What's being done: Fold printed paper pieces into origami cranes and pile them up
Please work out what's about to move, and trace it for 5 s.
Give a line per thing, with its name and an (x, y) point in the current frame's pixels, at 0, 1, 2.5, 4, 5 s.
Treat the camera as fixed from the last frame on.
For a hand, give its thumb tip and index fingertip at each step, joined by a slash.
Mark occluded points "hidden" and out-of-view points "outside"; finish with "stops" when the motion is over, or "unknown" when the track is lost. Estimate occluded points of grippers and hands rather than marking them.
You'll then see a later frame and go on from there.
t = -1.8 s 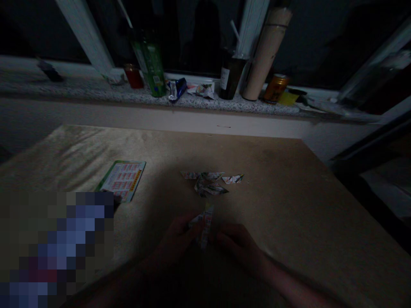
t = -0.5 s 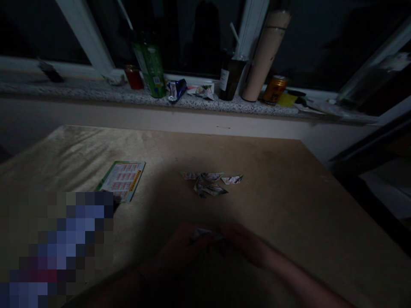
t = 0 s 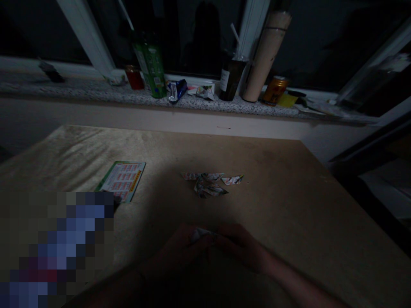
folded printed paper: (203, 234) (206, 232) (207, 227) (218, 226) (212, 222)
left hand: (213, 237)/(209, 254) (208, 225)/(213, 235) (209, 239)/(208, 211) (217, 241)/(218, 218) (208, 226)/(214, 234)
right hand: (216, 239)/(220, 255) (213, 240)/(212, 254) (219, 234)/(230, 251) (226, 236)/(228, 224) (222, 233)/(216, 221)

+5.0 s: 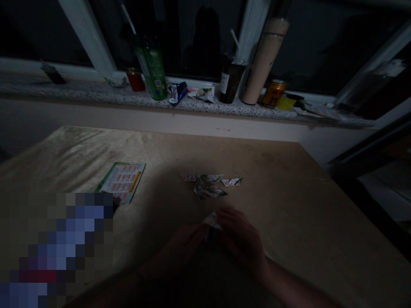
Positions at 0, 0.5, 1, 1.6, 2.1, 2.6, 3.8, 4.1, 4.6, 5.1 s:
folded printed paper: (211, 223) (206, 225) (205, 224) (207, 225) (209, 228) (210, 232) (213, 239) (214, 242) (214, 249) (215, 248)
left hand: (207, 228)/(213, 236) (197, 226)/(205, 224) (205, 226)/(210, 236) (215, 241)/(215, 238) (214, 244)/(209, 250) (216, 243)/(209, 258) (216, 247)/(208, 263) (216, 240)/(210, 259) (212, 236)/(209, 252) (210, 234)/(206, 253)
right hand: (221, 235)/(216, 222) (219, 239)/(209, 229) (218, 241)/(208, 229) (223, 240)/(215, 223) (217, 229)/(213, 232) (215, 232)/(212, 247) (217, 226)/(217, 238) (218, 228)/(219, 241) (215, 230)/(216, 243) (214, 230)/(220, 250)

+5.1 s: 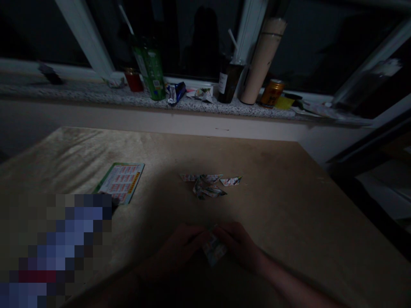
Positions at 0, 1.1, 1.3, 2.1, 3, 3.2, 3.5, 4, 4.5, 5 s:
folded printed paper: (214, 247) (208, 233) (212, 235) (216, 231) (211, 233) (210, 232) (208, 234) (209, 239) (213, 240) (210, 234)
left hand: (209, 234)/(205, 252) (216, 248)/(213, 250) (209, 234)/(205, 261) (207, 228)/(205, 252) (215, 246)/(208, 259) (215, 251)/(207, 261) (216, 250)/(208, 262) (217, 246)/(207, 265) (209, 231)/(210, 257) (202, 224)/(209, 233)
right hand: (213, 229)/(219, 249) (212, 239)/(211, 257) (213, 234)/(216, 255) (208, 245)/(211, 255) (219, 226)/(223, 248) (216, 227)/(221, 247) (214, 233)/(216, 249) (213, 233)/(216, 249) (217, 228)/(215, 230) (220, 228)/(216, 227)

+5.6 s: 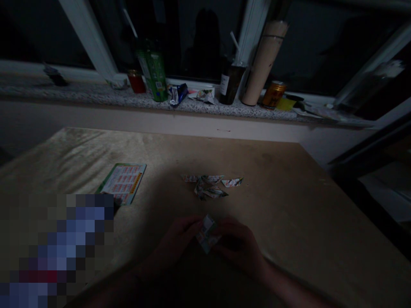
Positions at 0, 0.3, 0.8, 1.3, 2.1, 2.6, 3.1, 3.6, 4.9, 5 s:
folded printed paper: (207, 234) (208, 235) (214, 229) (211, 231) (215, 229) (212, 228) (212, 232) (212, 230) (213, 237) (213, 237)
left hand: (203, 222)/(209, 226) (204, 223)/(211, 215) (211, 243)/(217, 228) (210, 246)/(213, 228) (210, 239)/(206, 232) (209, 230)/(207, 221) (207, 228)/(211, 232) (207, 226)/(210, 234) (215, 235)/(213, 243) (216, 234)/(213, 245)
right hand: (212, 249)/(210, 236) (211, 251)/(211, 238) (218, 241)/(219, 233) (214, 248)/(209, 236) (218, 240)/(215, 228) (220, 231)/(217, 230) (219, 230)/(219, 228) (218, 228)/(218, 220) (215, 231)/(218, 244) (215, 232)/(217, 244)

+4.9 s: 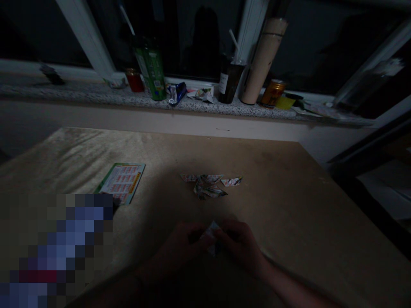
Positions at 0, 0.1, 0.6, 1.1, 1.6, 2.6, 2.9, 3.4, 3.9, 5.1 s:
left hand: (214, 234)/(212, 243) (215, 234)/(212, 245) (215, 233)/(209, 247) (211, 230)/(213, 240) (210, 234)/(210, 248) (213, 234)/(211, 247) (214, 235)/(212, 249) (214, 235)/(207, 252) (208, 228)/(208, 247) (210, 231)/(211, 247)
right hand: (215, 231)/(217, 244) (214, 231)/(217, 244) (214, 231)/(215, 245) (217, 226)/(222, 241) (213, 236)/(218, 247) (215, 231)/(224, 247) (215, 232)/(225, 249) (213, 235)/(219, 251) (215, 231)/(222, 248) (214, 236)/(214, 251)

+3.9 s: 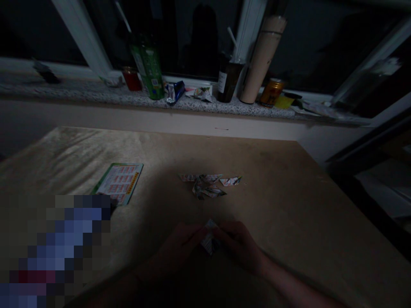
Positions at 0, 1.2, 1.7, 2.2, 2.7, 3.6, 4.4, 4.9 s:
folded printed paper: (210, 237) (213, 235) (211, 236) (213, 233) (212, 232) (215, 250) (214, 230) (214, 223)
left hand: (207, 229)/(207, 248) (209, 231)/(210, 248) (208, 230)/(209, 252) (207, 229)/(204, 250) (206, 227)/(209, 238) (213, 238)/(211, 250) (204, 227)/(203, 220) (207, 231)/(210, 224)
right hand: (214, 231)/(221, 248) (213, 236)/(213, 252) (216, 227)/(221, 247) (219, 224)/(224, 242) (219, 225)/(224, 242) (214, 229)/(220, 243) (211, 236)/(218, 243) (216, 231)/(218, 227)

